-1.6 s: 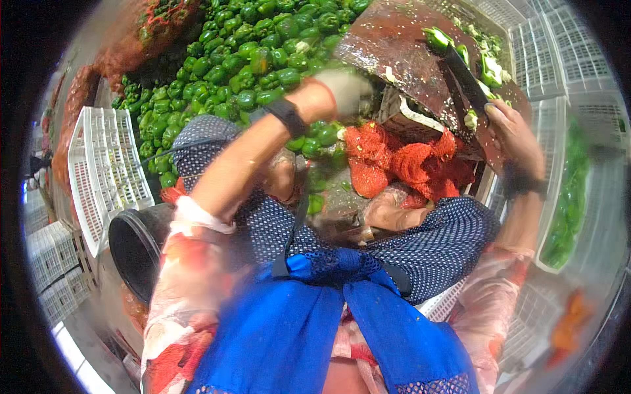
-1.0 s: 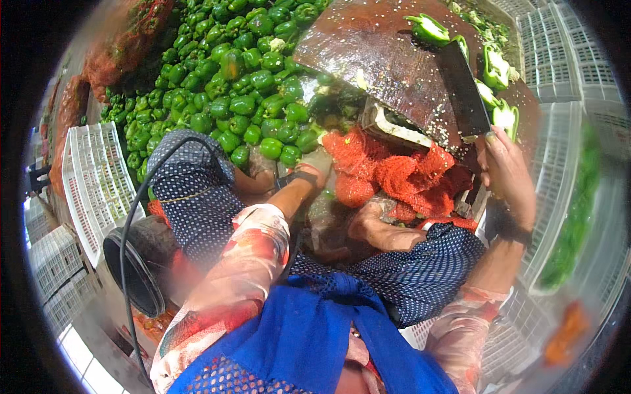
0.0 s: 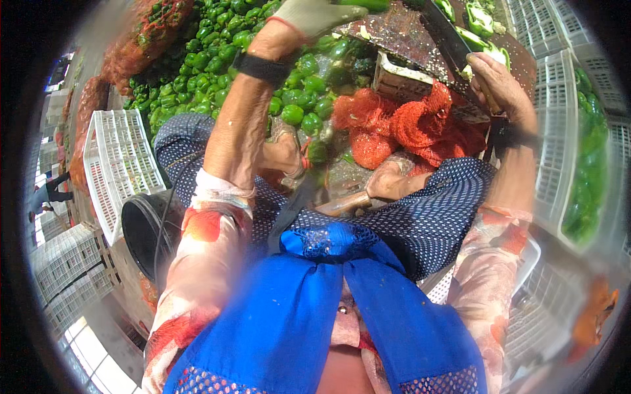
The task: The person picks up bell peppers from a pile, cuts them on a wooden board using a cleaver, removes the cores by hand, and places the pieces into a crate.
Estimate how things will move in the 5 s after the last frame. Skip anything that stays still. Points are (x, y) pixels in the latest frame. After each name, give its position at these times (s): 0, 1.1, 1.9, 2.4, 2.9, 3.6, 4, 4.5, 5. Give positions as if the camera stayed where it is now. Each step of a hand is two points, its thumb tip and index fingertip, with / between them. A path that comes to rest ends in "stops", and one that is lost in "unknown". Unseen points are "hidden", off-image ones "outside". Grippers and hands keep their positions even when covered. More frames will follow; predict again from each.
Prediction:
cleaver: (449, 41) (448, 38) (450, 31) (439, 18) (424, 5) (413, 23) (423, 22) (426, 23) (429, 23)
green bell pepper: (369, 4) (313, 73) (411, 16) (410, 19) (410, 19) (427, 8) stops
left hand: (358, 2)/outside (311, 81)/(313, 69) (403, 19)/(396, 2) (408, 16)/(397, 4) (409, 28)/(400, 18) (109, 47)/(109, 43) (174, 109)/(173, 107) (235, 119)/(225, 112) (238, 103)/(231, 99)
right hand: (469, 57)/(464, 62) (470, 64)/(467, 67) (472, 63)/(462, 63) (469, 53)/(459, 60) (443, 31)/(438, 33) (444, 42)/(440, 45) (455, 41)/(454, 43) (452, 44)/(454, 47) (454, 50)/(460, 48)

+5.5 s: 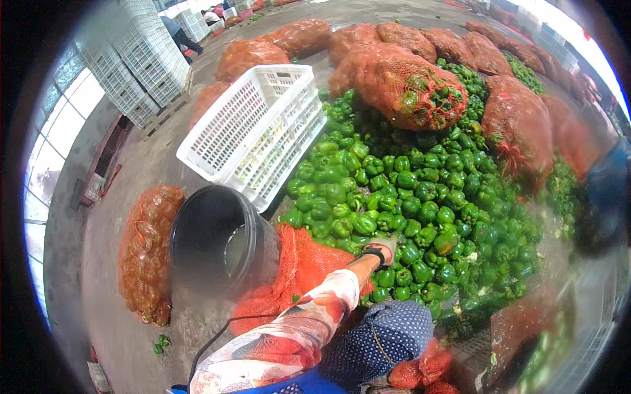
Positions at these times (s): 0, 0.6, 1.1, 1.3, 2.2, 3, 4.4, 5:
cleaver: (523, 360) (515, 362) (510, 367) (513, 365) (513, 368) (514, 367) (515, 371) (525, 372)
green bell pepper: hidden hidden hidden hidden hidden hidden (511, 333) (517, 344)
left hand: (389, 256)/(389, 239) (387, 270)/(390, 256) (421, 249)/(421, 254) (456, 240)/(456, 235) (472, 281)/(471, 276) (440, 339)/(445, 331) (515, 338)/(517, 320) (516, 343)/(525, 324)
right hand: (512, 390)/(513, 386) outside/(506, 384) (498, 390)/(501, 380) (499, 391)/(502, 381) outside/(500, 387) outside/(498, 388) outside/(497, 391) outside/(503, 392)

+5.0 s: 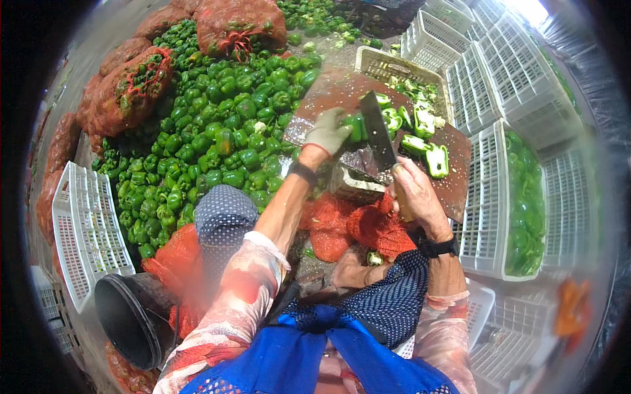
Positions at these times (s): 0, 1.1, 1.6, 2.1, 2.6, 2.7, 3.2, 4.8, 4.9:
cleaver: (378, 131) (372, 116) (364, 129) (371, 130) (366, 127) (370, 127) (376, 129) (369, 130) (368, 129)
green bell pepper: (355, 128) (355, 126) hidden hidden hidden hidden hidden (388, 125) (388, 125)
green bell pepper: hidden hidden hidden (147, 252) (147, 252) (147, 252) (150, 243) (345, 122) (345, 122)
left hand: (350, 128)/(340, 111) (343, 124)/(334, 115) (158, 115)/(157, 110) (171, 220)/(167, 219) (194, 183)/(185, 179) (165, 200)/(160, 196) (164, 237)/(158, 236) (348, 122)/(336, 105) (348, 123)/(336, 107)
right hand: (397, 171)/(391, 164) (392, 145)/(382, 150) (385, 146)/(382, 154) (392, 144)/(395, 155) (389, 138)/(393, 165) (393, 140)/(395, 164) (398, 142)/(399, 162) (385, 163)/(377, 161) (384, 164)/(377, 160)

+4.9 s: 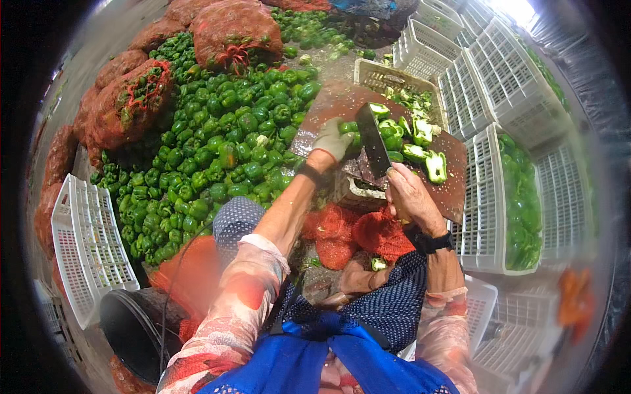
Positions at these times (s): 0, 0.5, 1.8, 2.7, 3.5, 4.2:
cleaver: (373, 140) (369, 138) (338, 151) (368, 153) (369, 159) (357, 150)
green bell pepper: hidden hidden hidden (210, 199) (344, 138) (336, 140)
left hand: (351, 134)/(338, 119) (356, 135)/(339, 121) (211, 77)/(209, 72) (212, 203)/(203, 201) (349, 132)/(346, 126) (337, 125)/(330, 124)
right hand: (390, 173)/(382, 169) (389, 166)/(385, 171) (363, 168)/(362, 177) (389, 170)/(390, 181) (385, 183)/(378, 187) (372, 180)/(368, 180)

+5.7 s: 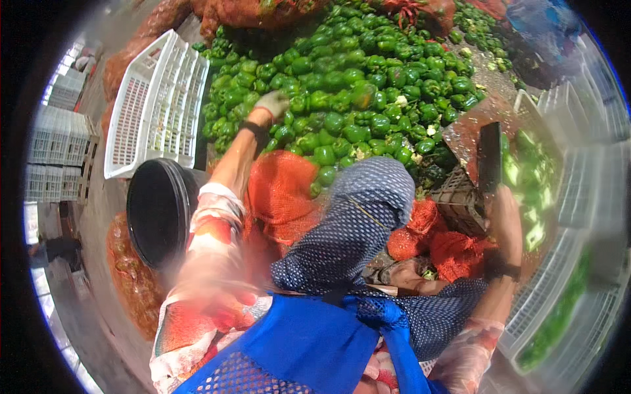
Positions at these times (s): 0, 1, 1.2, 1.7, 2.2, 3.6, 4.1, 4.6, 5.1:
cleaver: (489, 158) (495, 155) (497, 158) (510, 166) (501, 158) (497, 165) (495, 166) (492, 160) (493, 160)
green bell pepper: hidden (385, 95) (481, 106) (477, 140) (476, 145) hidden hidden hidden hidden
green bell pepper: hidden hidden hidden hidden hidden hidden hidden (324, 161) (421, 100)
empty orange mesh sack: (282, 195) (282, 195) (282, 195) (282, 195) (282, 195) (254, 202) (251, 181) stops
left hand: (293, 101)/(289, 98) (388, 106)/(382, 84) (472, 115)/(486, 90) (472, 134)/(477, 120) (473, 140)/(476, 127) (286, 212)/(284, 213) (312, 162)/(313, 156) (330, 161)/(325, 150) (415, 68)/(447, 85)
right hand: (503, 185)/(494, 197) (499, 184)/(490, 193) (500, 183)/(492, 190) (509, 197)/(501, 200) (507, 193)/(497, 203) (507, 194)/(499, 201) (505, 193)/(497, 204) (500, 191)/(493, 201) (496, 190)/(487, 199)

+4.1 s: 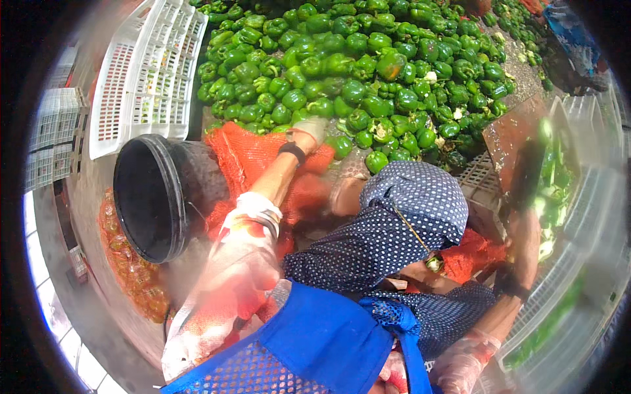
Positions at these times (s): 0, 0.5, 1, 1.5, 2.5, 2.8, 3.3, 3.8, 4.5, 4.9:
cleaver: (525, 175) (525, 171) (528, 172) (525, 172) (526, 172) (525, 173) (523, 173) (535, 182) (541, 187) (535, 174)
green bell pepper: hidden (338, 133) (479, 98) (400, 62) hidden hidden hidden hidden hidden hidden
green bell pepper: hidden hidden hidden hidden hidden hidden (346, 118) (516, 150) (512, 142) (512, 144)
empty orange mesh sack: (256, 172) (256, 172) (256, 172) (256, 172) (254, 192) (259, 177) stops
left hand: (323, 133)/(324, 125) (345, 134)/(340, 120) (481, 59)/(508, 88) (377, 54)/(395, 58) (289, 187)/(289, 183) (309, 138)/(299, 125) (354, 122)/(351, 107) (510, 160)/(527, 139) (509, 149)/(514, 126) (507, 146)/(512, 130)
right hand: (531, 207)/(518, 213) (527, 206)/(517, 213) (525, 205)/(512, 210) (526, 204)/(511, 212) (531, 206)/(517, 217) (530, 206)/(517, 216) (528, 204)/(516, 210) (530, 215)/(517, 214) (534, 227)/(523, 224) (534, 209)/(519, 215)

